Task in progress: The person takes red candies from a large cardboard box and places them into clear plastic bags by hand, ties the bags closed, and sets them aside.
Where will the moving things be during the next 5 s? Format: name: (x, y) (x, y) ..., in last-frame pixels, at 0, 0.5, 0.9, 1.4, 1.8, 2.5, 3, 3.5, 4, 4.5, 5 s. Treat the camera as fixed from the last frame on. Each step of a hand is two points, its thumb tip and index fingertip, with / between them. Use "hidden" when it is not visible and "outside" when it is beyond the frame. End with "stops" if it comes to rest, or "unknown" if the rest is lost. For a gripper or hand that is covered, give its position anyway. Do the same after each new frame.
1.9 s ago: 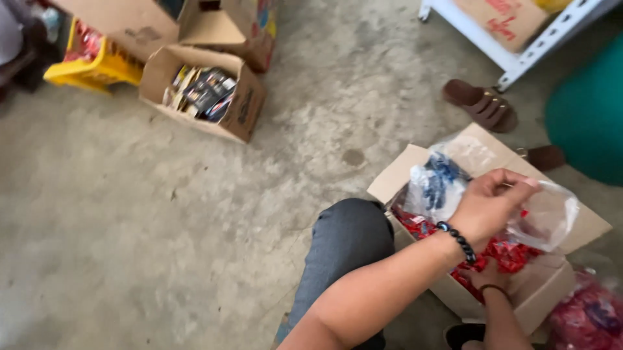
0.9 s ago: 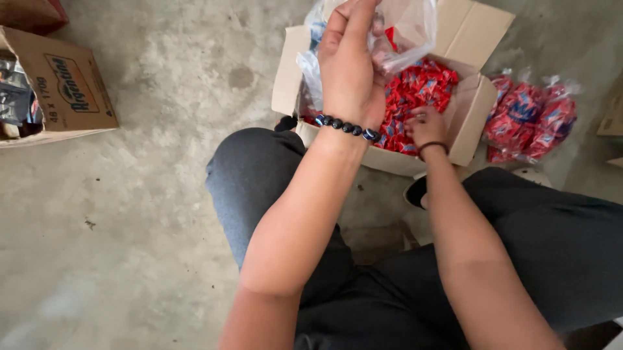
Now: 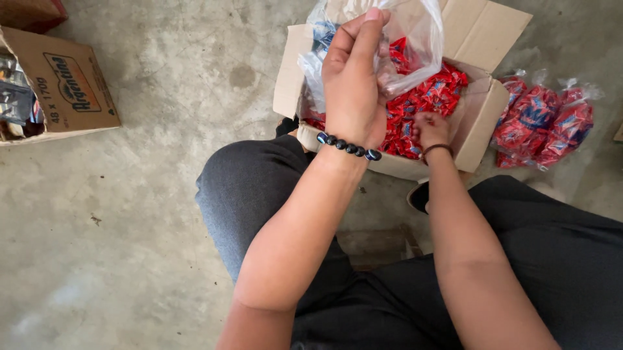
clear plastic bag: (409, 51) (415, 56) (408, 54) (420, 56) (413, 58) (416, 59) (419, 61) (408, 61) (403, 66) (441, 74) (451, 81)
handful of red candies: hidden hidden hidden hidden hidden hidden hidden hidden (404, 115) (549, 21) (513, 49)
left hand: (369, 17)/(379, 20) (381, 30)/(386, 32) (375, 28)/(379, 33) (385, 31)/(392, 34) (380, 33)/(387, 36) (383, 34)/(390, 38) (386, 37)/(393, 39) (376, 36)/(380, 39) (382, 39)/(384, 42) (418, 41)/(422, 43) (441, 41)/(444, 43)
right hand: (415, 116)/(418, 115) (413, 113)/(414, 115) (398, 122)/(403, 124) (413, 120)/(414, 116) (401, 124)/(396, 124) (415, 119)/(410, 117) (383, 134)/(391, 137) (400, 120)/(403, 120) (403, 120)/(403, 127) outside (522, 47)/(536, 8)

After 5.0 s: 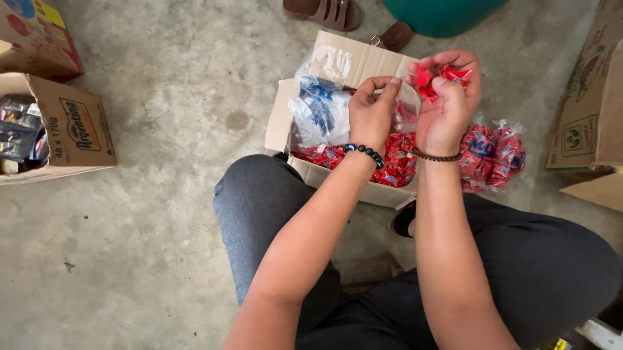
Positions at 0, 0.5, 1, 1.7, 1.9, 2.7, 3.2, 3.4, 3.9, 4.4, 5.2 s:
clear plastic bag: (405, 107) (405, 106) (395, 98) (389, 99) (385, 96) (379, 100) (392, 96) (392, 95) (383, 96) (382, 96) (396, 96)
handful of red candies: (438, 80) (424, 92) hidden hidden hidden hidden hidden hidden hidden hidden hidden
left hand: (395, 80)/(397, 82) (395, 80)/(396, 84) (376, 74)/(379, 74) (369, 79)/(373, 79) (365, 75)/(369, 76) (360, 77)/(362, 78) (374, 74)/(377, 77) (375, 72)/(377, 73) (366, 73)/(369, 75) (364, 74)/(366, 75) (378, 70)/(380, 75)
right hand: (443, 78)/(446, 57) (443, 80)/(425, 60) (434, 109)/(435, 107) (370, 163)/(375, 158) (406, 146)/(402, 142) (388, 120)/(391, 118) (403, 99)/(400, 64) (439, 71)/(441, 64) (360, 159)/(370, 157) (367, 153)/(363, 146) (402, 94)/(408, 66)

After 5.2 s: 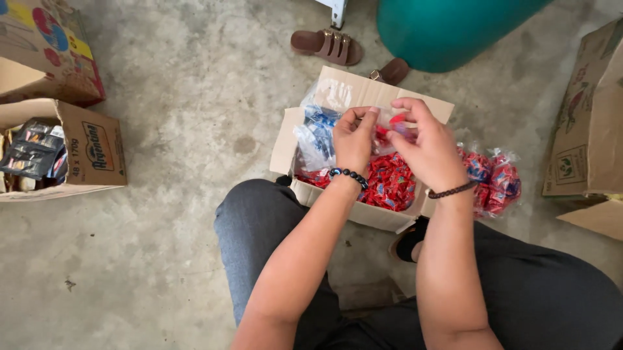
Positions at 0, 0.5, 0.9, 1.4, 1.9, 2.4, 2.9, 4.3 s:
clear plastic bag: (389, 131) (397, 136) (396, 134) (382, 137) (380, 144) (380, 143) (379, 142) (386, 139)
left hand: (372, 109)/(375, 113) (380, 112)/(382, 115) (379, 111)/(381, 115) (356, 116)/(358, 118) (355, 121)/(357, 125) (356, 122)/(359, 126) (356, 121)/(359, 124) (364, 118)/(366, 121)
right hand: (394, 130)/(398, 107) (410, 129)/(413, 119) (414, 129)/(412, 119) (431, 157)/(428, 159) (383, 193)/(392, 193) (395, 187)/(399, 184) (389, 176)/(394, 171) (389, 185)/(387, 183)

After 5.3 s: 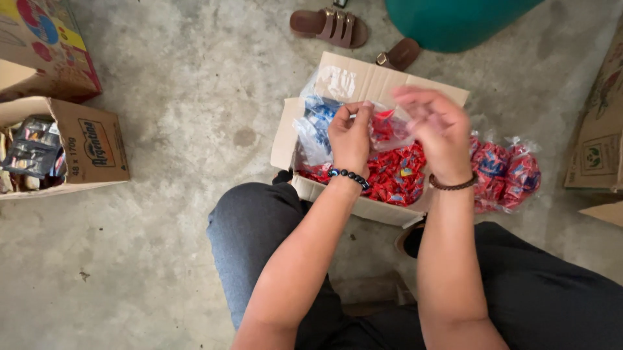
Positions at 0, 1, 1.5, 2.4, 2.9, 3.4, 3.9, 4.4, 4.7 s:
left hand: (367, 104)/(370, 108) (369, 114)/(372, 117) (370, 117)/(372, 121) (367, 110)/(370, 114) stops
right hand: (416, 124)/(409, 99) (395, 165)/(394, 171) (382, 175)/(387, 174) (401, 157)/(410, 154) (390, 185)/(393, 179) (368, 193)/(378, 190) (421, 110)/(431, 98) (426, 108)/(432, 103) (357, 174)/(360, 169)

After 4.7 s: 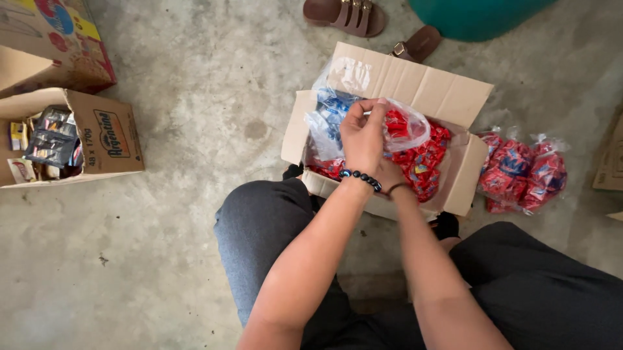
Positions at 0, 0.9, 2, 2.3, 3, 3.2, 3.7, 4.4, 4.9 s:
clear plastic bag: (405, 125) (420, 130) (492, 78) (453, 106) (478, 120) (453, 151) (498, 120) (475, 104) (460, 146)
left hand: (381, 102)/(385, 106) (396, 107)/(399, 107) (462, 77)/(473, 63) (422, 89)/(433, 71) (453, 84)/(449, 76) (442, 95)/(431, 94) (443, 82)/(425, 85) (437, 94)/(419, 100) (433, 99)/(418, 105)
right hand: (371, 166)/(374, 160) (354, 130)/(356, 130) (508, 105)/(517, 94) (513, 102)/(521, 97) (567, 82)/(581, 67) (506, 114)/(520, 113) (545, 100)/(552, 95) (549, 92)/(554, 88) (522, 108)/(521, 104)

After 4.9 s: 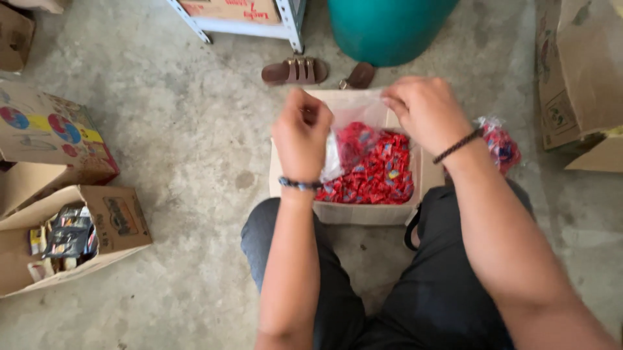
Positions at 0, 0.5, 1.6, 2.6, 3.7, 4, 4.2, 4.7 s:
clear plastic bag: (356, 131) (355, 119) (353, 137) (362, 110) (326, 88) (325, 86) (326, 93) (319, 97)
left hand: (324, 106)/(315, 111) (318, 103)/(309, 108) (354, 104)/(345, 101) (355, 116)/(348, 83) (253, 102)/(277, 68) (253, 102)/(277, 67) (257, 100)/(279, 69) (333, 109)/(334, 97)
right hand: (384, 99)/(384, 97) (384, 96)/(382, 91) (358, 113)/(359, 96) (310, 137)/(311, 120) (353, 86)/(342, 73) (359, 79)/(348, 61) (357, 80)/(347, 64) (328, 132)/(334, 74)

